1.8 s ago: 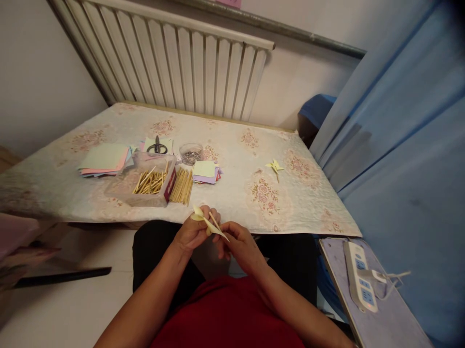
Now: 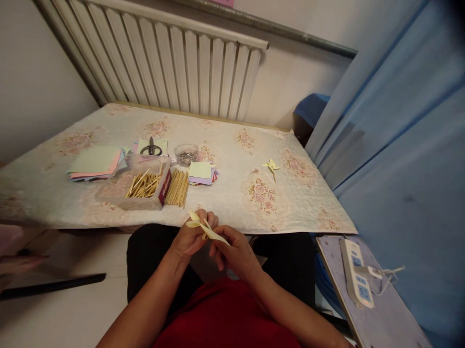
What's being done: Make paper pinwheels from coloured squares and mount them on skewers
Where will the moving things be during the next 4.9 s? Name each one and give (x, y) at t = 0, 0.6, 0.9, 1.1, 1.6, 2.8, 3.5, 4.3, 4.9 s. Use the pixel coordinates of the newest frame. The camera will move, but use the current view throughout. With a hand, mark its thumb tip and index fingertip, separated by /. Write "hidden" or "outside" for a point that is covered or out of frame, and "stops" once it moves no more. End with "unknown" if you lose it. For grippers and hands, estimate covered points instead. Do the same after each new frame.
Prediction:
yellow paper pinwheel on a skewer: (206, 228) (204, 229) (204, 229) (204, 228) (204, 228) (215, 209) (221, 194) (219, 188) (220, 188)
left hand: (207, 226)/(200, 229) (207, 227)/(201, 228) (207, 226)/(201, 227) (207, 226)/(202, 227) (208, 225)/(203, 227) (219, 207)/(216, 208) (223, 191)/(222, 191) (220, 184)/(219, 184) (220, 184)/(220, 184)
right hand: (213, 240)/(210, 240) (213, 240)/(209, 240) (213, 241)/(209, 240) (213, 242)/(209, 241) (213, 244)/(209, 243) (224, 231)/(225, 234) (227, 212)/(228, 216) (224, 205)/(222, 208) (224, 205)/(223, 208)

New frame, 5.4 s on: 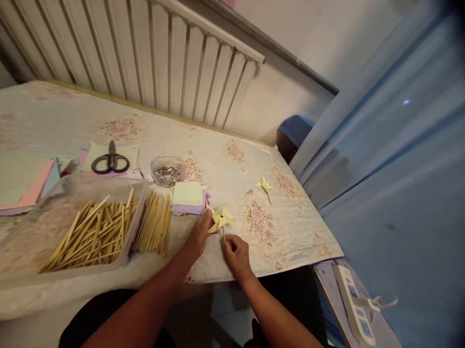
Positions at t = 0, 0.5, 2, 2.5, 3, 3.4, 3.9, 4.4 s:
yellow paper pinwheel on a skewer: (222, 218) (222, 218) (232, 209) (250, 191) (252, 184) stops
left hand: (211, 210)/(220, 214) (209, 210)/(222, 218) (206, 212)/(215, 222) (218, 217)/(219, 223) (222, 220)/(220, 225) stops
right hand: (225, 242)/(222, 245) (226, 241)/(223, 244) (233, 231)/(229, 235) (252, 208)/(249, 212) (253, 198)/(251, 199) (254, 195)/(253, 197) (256, 198)/(255, 199) (258, 198)/(256, 200)

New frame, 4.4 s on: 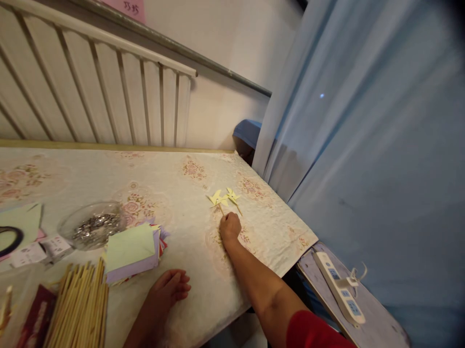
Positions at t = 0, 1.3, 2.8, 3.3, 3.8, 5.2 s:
right hand: (227, 216)/(226, 218) (228, 216)/(228, 218) (228, 216)/(228, 218) (229, 215)/(229, 217) (230, 214)/(230, 217) (228, 231)/(225, 234)

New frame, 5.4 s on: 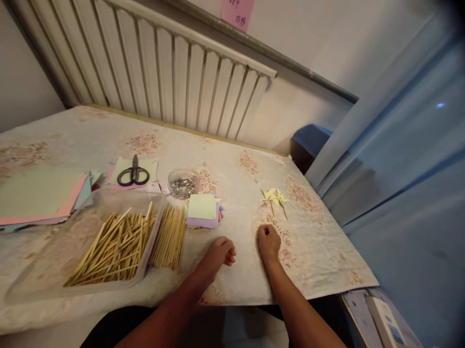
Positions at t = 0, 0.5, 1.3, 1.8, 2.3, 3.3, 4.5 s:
light green paper square with diagonal cuts: (202, 207) (202, 207) (200, 207) (202, 202) (226, 191) (231, 226) (229, 234)
left hand: (234, 244)/(233, 250) (226, 238)/(225, 245) (219, 237)/(220, 237) (212, 228)/(213, 219) (212, 219)/(206, 210) (226, 228)/(229, 219) (229, 234)/(231, 225)
right hand: (264, 228)/(261, 232) (236, 216)/(232, 217) (206, 218)/(204, 216) (209, 209)/(207, 212) (234, 192)/(230, 198) (238, 227)/(236, 229) (233, 235)/(231, 235)

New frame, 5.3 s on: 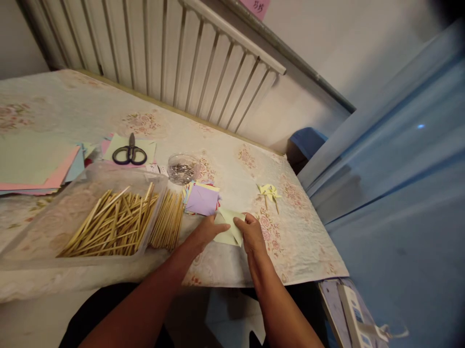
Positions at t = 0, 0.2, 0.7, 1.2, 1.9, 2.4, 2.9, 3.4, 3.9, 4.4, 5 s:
light green paper square with diagonal cuts: (229, 228) (229, 228) (235, 241) (247, 261) (264, 280) (264, 286) (264, 288) (267, 290) (265, 288) (262, 289) (253, 281)
left hand: (232, 227)/(232, 217) (233, 226)/(232, 217) (242, 241)/(242, 230) (260, 261)/(253, 249) (282, 290)/(268, 271) (264, 277)/(252, 286) (255, 271)/(250, 285) (272, 285)/(266, 280) (283, 302)/(269, 273) (278, 301)/(265, 272) (269, 293)/(258, 285)
right hand: (236, 219)/(237, 220) (240, 215)/(241, 223) (257, 222)/(250, 234) (267, 246)/(266, 252) (292, 260)/(293, 273) (294, 263)/(296, 278) (296, 263)/(300, 280) (294, 260)/(298, 278) (292, 261)/(298, 279) (289, 262)/(294, 281) (262, 290)/(252, 276)

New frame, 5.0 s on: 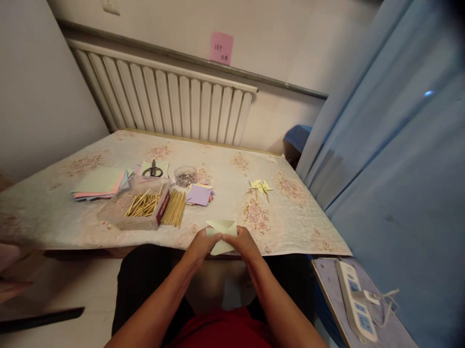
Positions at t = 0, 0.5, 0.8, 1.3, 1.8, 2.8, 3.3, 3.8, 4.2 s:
left hand: (223, 234)/(221, 234) (219, 226)/(217, 229) (217, 224)/(210, 231) (211, 215)/(211, 222) (218, 229)/(221, 221) (218, 234)/(219, 222) stops
right hand: (223, 236)/(222, 233) (224, 233)/(223, 230) (223, 234)/(222, 229) (224, 227)/(223, 226) (230, 228)/(224, 219) (218, 207)/(218, 200) (217, 205)/(222, 197) (219, 207)/(223, 199) (220, 218)/(227, 208)

